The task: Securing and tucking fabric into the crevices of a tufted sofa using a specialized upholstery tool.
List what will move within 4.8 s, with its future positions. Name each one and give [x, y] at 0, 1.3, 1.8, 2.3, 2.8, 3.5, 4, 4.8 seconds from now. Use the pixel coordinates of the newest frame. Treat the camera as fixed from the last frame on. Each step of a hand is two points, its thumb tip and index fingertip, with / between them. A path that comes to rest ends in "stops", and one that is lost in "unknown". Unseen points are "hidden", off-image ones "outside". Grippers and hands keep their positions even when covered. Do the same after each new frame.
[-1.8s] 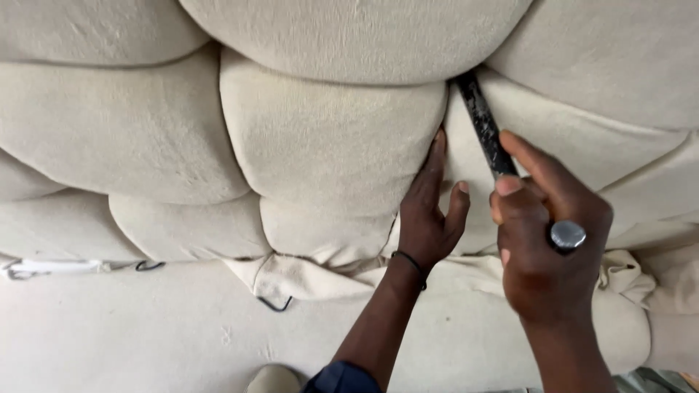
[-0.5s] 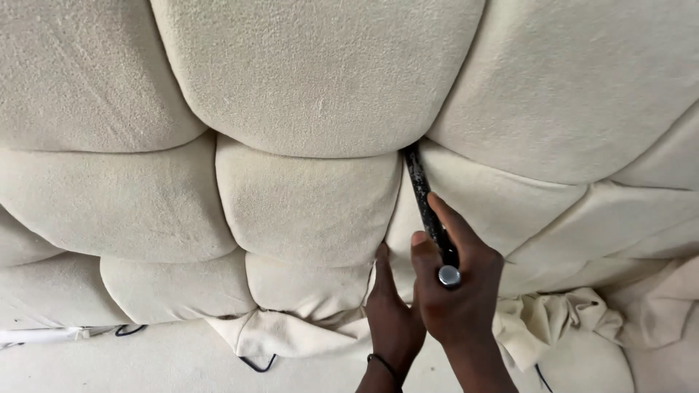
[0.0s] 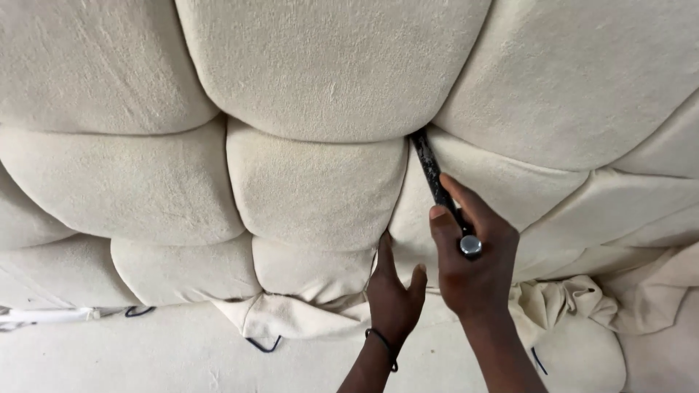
black metal upholstery tool with chrome cap: [441, 191] [440, 204] [445, 202] [443, 197] [432, 195] [438, 197] [445, 188] [459, 185]
left hand: [421, 264]/[385, 229] [422, 258]/[398, 242] [441, 246]/[388, 220] [425, 261]/[398, 236] [399, 211]/[396, 157] [312, 191]/[316, 146] [303, 178]/[306, 139] [410, 190]/[423, 159]
right hand: [439, 209]/[441, 175] [436, 216]/[438, 183] [442, 216]/[444, 181] [436, 220]/[444, 183] [424, 221]/[434, 184] [436, 219]/[443, 185] [439, 214]/[447, 179] [462, 202]/[458, 175]

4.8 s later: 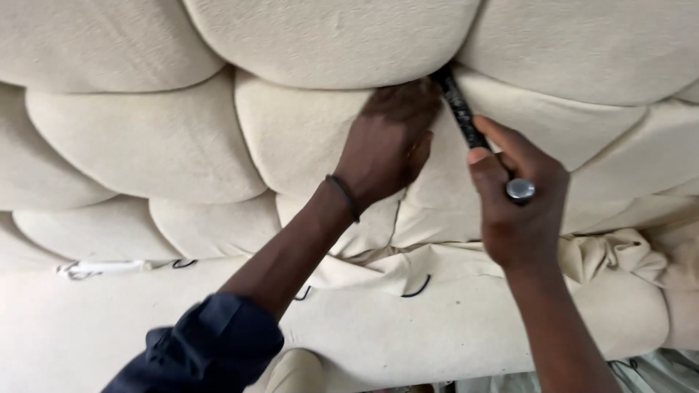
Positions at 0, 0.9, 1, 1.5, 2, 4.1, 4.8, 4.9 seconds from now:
black metal upholstery tool with chrome cap: [474, 133] [463, 90] [476, 100] [458, 143] [458, 146] [489, 135] [464, 147] [457, 147]
loose cream upholstery fabric: [371, 273] [371, 273] [371, 273] [371, 273] [377, 272] [381, 265] [382, 261] [383, 259]
left hand: [425, 143]/[438, 108] [325, 227]/[334, 210] [311, 226]/[319, 208] [337, 243]/[321, 224] [391, 284]/[378, 254] [290, 279]/[275, 255] [344, 274]/[337, 252] [360, 272]/[347, 251]
right hand: [476, 151]/[475, 122] [491, 197]/[489, 162] [504, 205]/[502, 169] [469, 168]/[464, 128] [463, 165]/[472, 129] [521, 196]/[502, 208] [477, 176]/[478, 131] [470, 179]/[469, 134]

